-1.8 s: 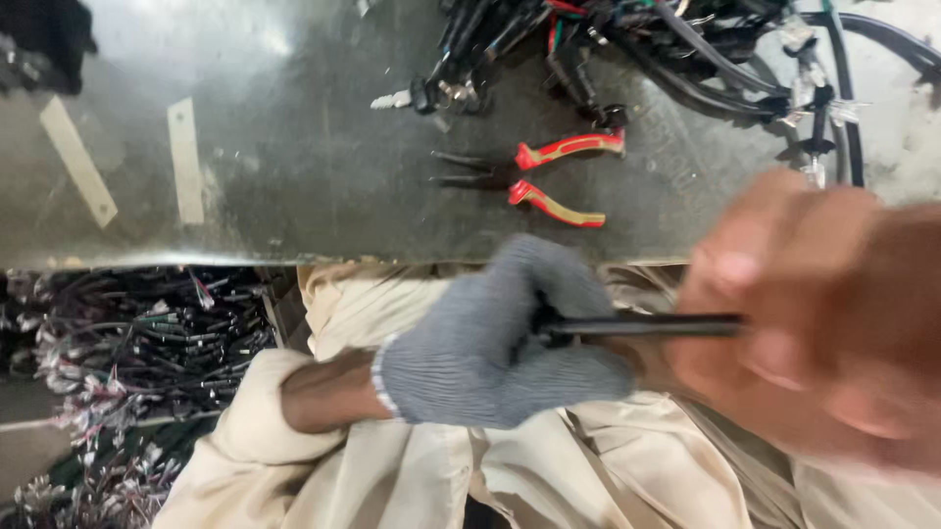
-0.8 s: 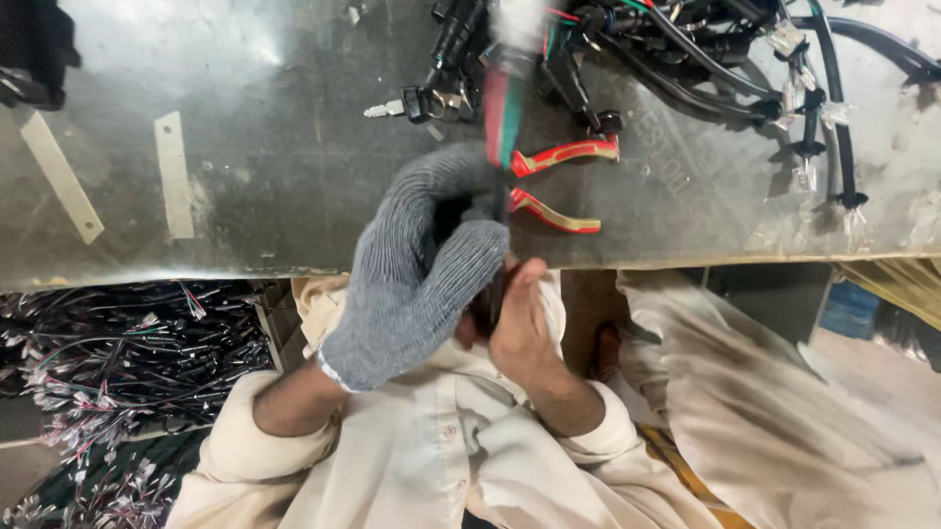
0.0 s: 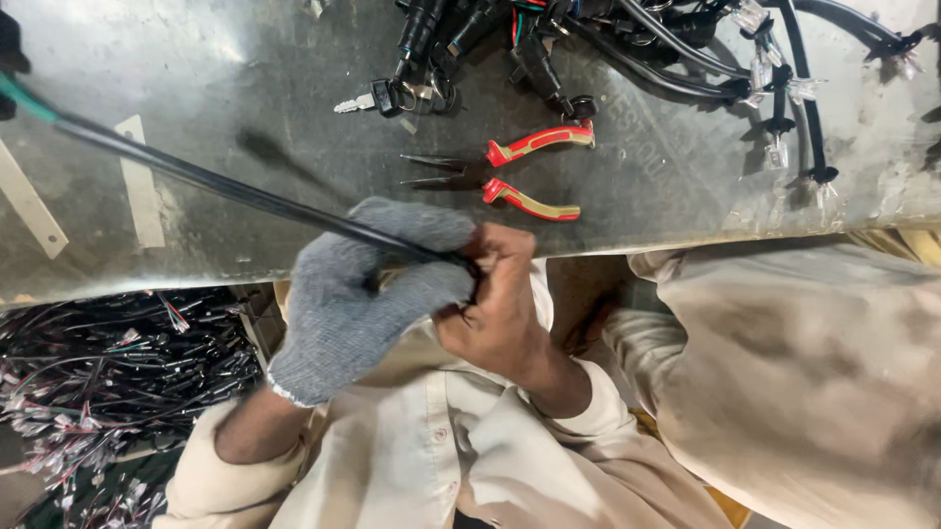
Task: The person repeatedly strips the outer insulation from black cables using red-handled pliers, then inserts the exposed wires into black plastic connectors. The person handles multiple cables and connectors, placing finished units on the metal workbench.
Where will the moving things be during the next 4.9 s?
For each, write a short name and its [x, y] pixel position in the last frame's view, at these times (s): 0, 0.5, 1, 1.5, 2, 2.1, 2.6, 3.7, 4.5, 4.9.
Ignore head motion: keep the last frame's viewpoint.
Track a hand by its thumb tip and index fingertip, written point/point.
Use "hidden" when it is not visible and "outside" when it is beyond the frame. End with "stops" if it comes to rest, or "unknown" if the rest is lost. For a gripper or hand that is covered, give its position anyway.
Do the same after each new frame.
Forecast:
black cable with key switch: [316, 217] [301, 291] [283, 299] [258, 250] [263, 330] [303, 242] [285, 252] [300, 322] [297, 275] [312, 263]
left hand: [450, 280]/[433, 228] [414, 276]/[391, 223] [396, 284]/[381, 222] [404, 253]/[357, 189] [438, 278]/[409, 229] [449, 248]/[409, 186] [450, 260]/[413, 159] [453, 269]/[403, 211] [432, 283]/[400, 196] [432, 260]/[424, 216]
right hand: [422, 286]/[469, 238] [434, 263]/[438, 220] [420, 270]/[423, 222] [429, 266]/[436, 222] [454, 272]/[445, 220] [470, 256]/[465, 206] [465, 254]/[479, 204] [470, 255]/[474, 208] [449, 277]/[455, 226] [451, 256]/[439, 245]

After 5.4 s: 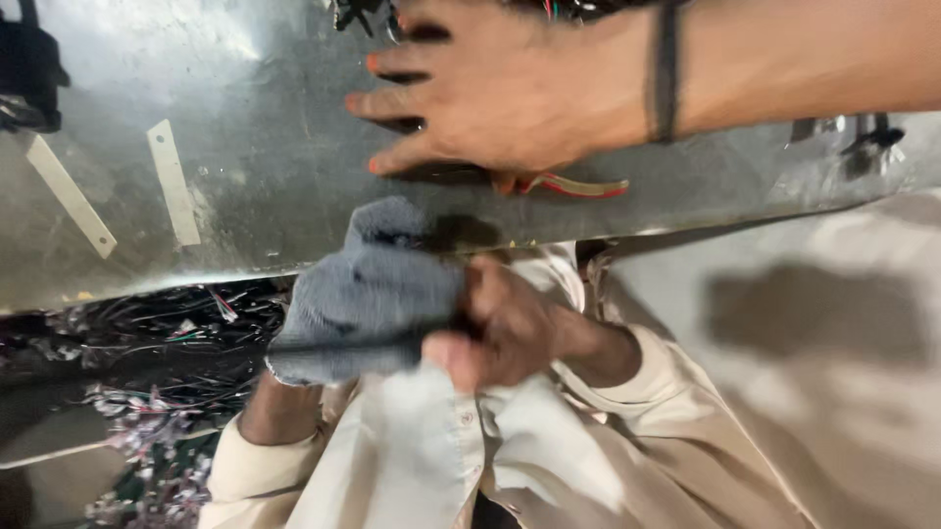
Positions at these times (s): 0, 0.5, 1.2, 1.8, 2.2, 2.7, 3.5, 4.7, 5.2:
red-handled pliers: [537, 179] [537, 179] [573, 157] [536, 223] [533, 226] [528, 220] [534, 233] [517, 204] [541, 150]
black cable with key switch: [346, 350] [303, 227] [527, 129] [604, 203] [586, 191] [566, 151] [595, 189] [553, 159] hidden
left hand: [409, 359]/[426, 321] [415, 282]/[423, 255] [480, 251]/[454, 195] [531, 319]/[485, 173] [519, 306]/[477, 162] [507, 283]/[445, 165] [502, 287]/[484, 205] [470, 240]/[459, 175] unknown
right hand: [428, 338]/[416, 316] [425, 308]/[433, 238] [548, 188]/[596, 134] [501, 200]/[503, 158] [498, 220]/[520, 196] [499, 220]/[499, 187] [505, 223]/[524, 207] [476, 203]/[515, 168] unknown

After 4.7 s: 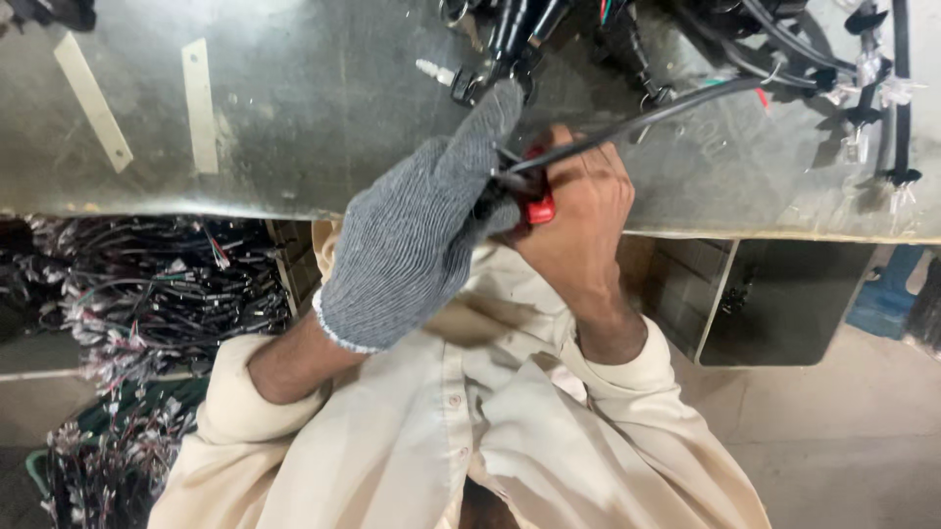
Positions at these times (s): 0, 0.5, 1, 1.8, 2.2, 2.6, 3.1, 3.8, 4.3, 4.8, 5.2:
red-handled pliers: [537, 187] [580, 131] stops
black cable with key switch: hidden hidden hidden [640, 199] [562, 175] [482, 143] [721, 353] [469, 143] [347, 164] [398, 117] [419, 88]

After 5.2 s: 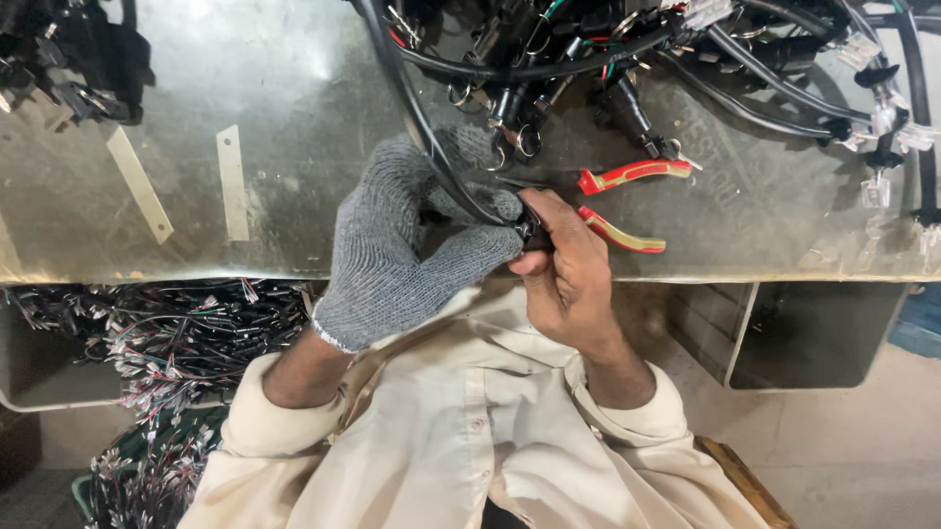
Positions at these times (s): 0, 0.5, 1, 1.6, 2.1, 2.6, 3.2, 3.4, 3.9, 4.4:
red-handled pliers: [588, 197] [588, 197] [588, 197] [588, 197] [588, 197] [583, 187] [601, 296] [590, 329] [610, 314] [584, 258]
black cable with key switch: [434, 154] [445, 139] [474, 128] [530, 214] [556, 114] [545, 177] [555, 216] [528, 243] [554, 223] [627, 271]
left hand: [505, 236]/[461, 151] [495, 231]/[484, 176] [545, 278]/[563, 211] [566, 307]/[564, 291] [548, 266]/[551, 177] [491, 263]/[503, 175] [565, 340]/[570, 283] [564, 361]/[576, 325] [549, 301]/[558, 248] [552, 354]/[567, 259]
right hand: [514, 245]/[526, 194] [517, 239]/[507, 209] [549, 248]/[535, 234] [574, 286]/[549, 228] [565, 289]/[598, 211] [555, 218]/[613, 175] [544, 290]/[563, 253] [539, 307]/[551, 267] [540, 270]/[564, 246] [529, 231]/[579, 220]

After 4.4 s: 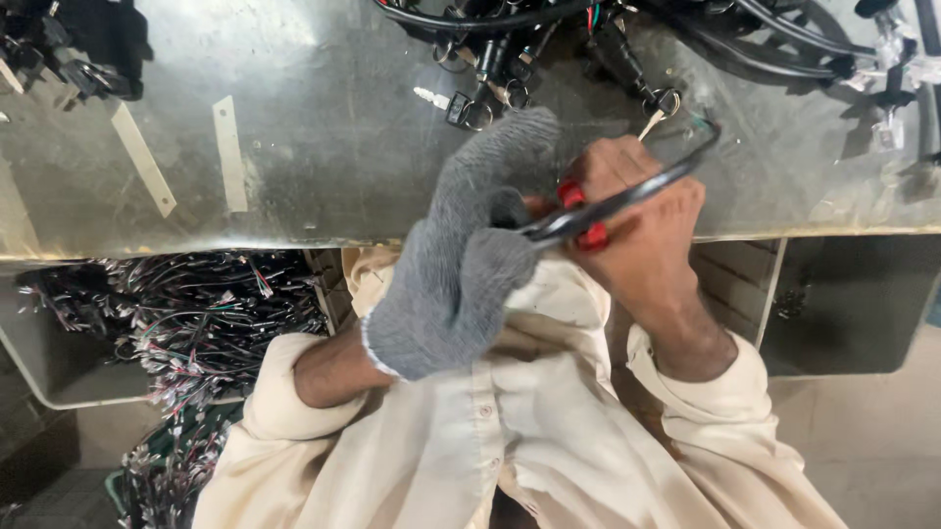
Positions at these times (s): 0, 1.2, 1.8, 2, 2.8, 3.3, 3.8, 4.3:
red-handled pliers: [579, 216] [565, 233] [550, 154] stops
black cable with key switch: [610, 203] [614, 165] hidden hidden outside stops
black cable with key switch: [478, 23] [478, 23] [478, 23] [478, 23] [406, 192] [446, 160] [699, 403] [495, 91]
left hand: [548, 312]/[559, 213] [505, 245]/[503, 156] [307, 143]/[248, 101] [221, 77]/outside [487, 212]/[508, 213] [454, 223]/[456, 212] [652, 429]/[665, 415] [476, 194]/[486, 161]
right hand: [527, 200]/[576, 184] [536, 223]/[570, 206] [499, 186]/[565, 97] [489, 53]/outside [491, 317]/[461, 301] [477, 266]/[491, 227] [929, 467]/[872, 465] [638, 140]/[666, 78]

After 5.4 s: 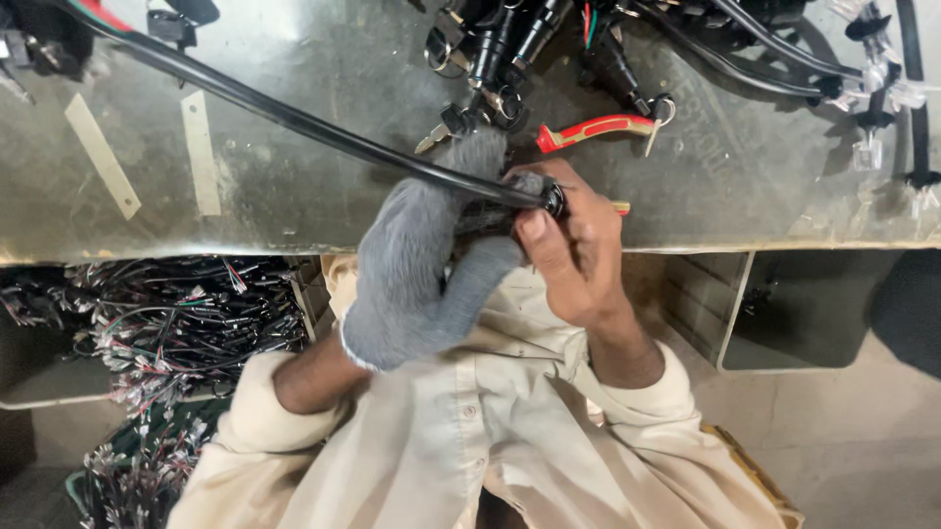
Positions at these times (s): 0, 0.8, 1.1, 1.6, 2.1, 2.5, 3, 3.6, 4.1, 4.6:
red-handled pliers: [566, 150] [566, 150] [566, 150] [670, 168] [531, 191] [524, 210] [540, 217] [520, 221] [531, 156] [537, 159]
black cable with key switch: [375, 153] [480, 211] [454, 101] [599, 142] [581, 127] [559, 111] [579, 111] [585, 121] hidden hidden
left hand: [521, 243]/[486, 142] [503, 269]/[521, 237] [470, 201]/[471, 128] [492, 241]/[497, 184] [460, 235]/[462, 196] [488, 248]/[452, 144] [497, 249]/[473, 154] [496, 271]/[498, 153] [299, 227]/[215, 159] [479, 89]/outside
right hand: [529, 216]/[516, 191] [501, 273]/[500, 204] [501, 260]/[546, 156] [571, 205]/[581, 170] [513, 194]/[527, 164] [507, 209]/[503, 168] [501, 199]/[530, 181] [491, 213]/[509, 182] [476, 196]/[535, 126] outside

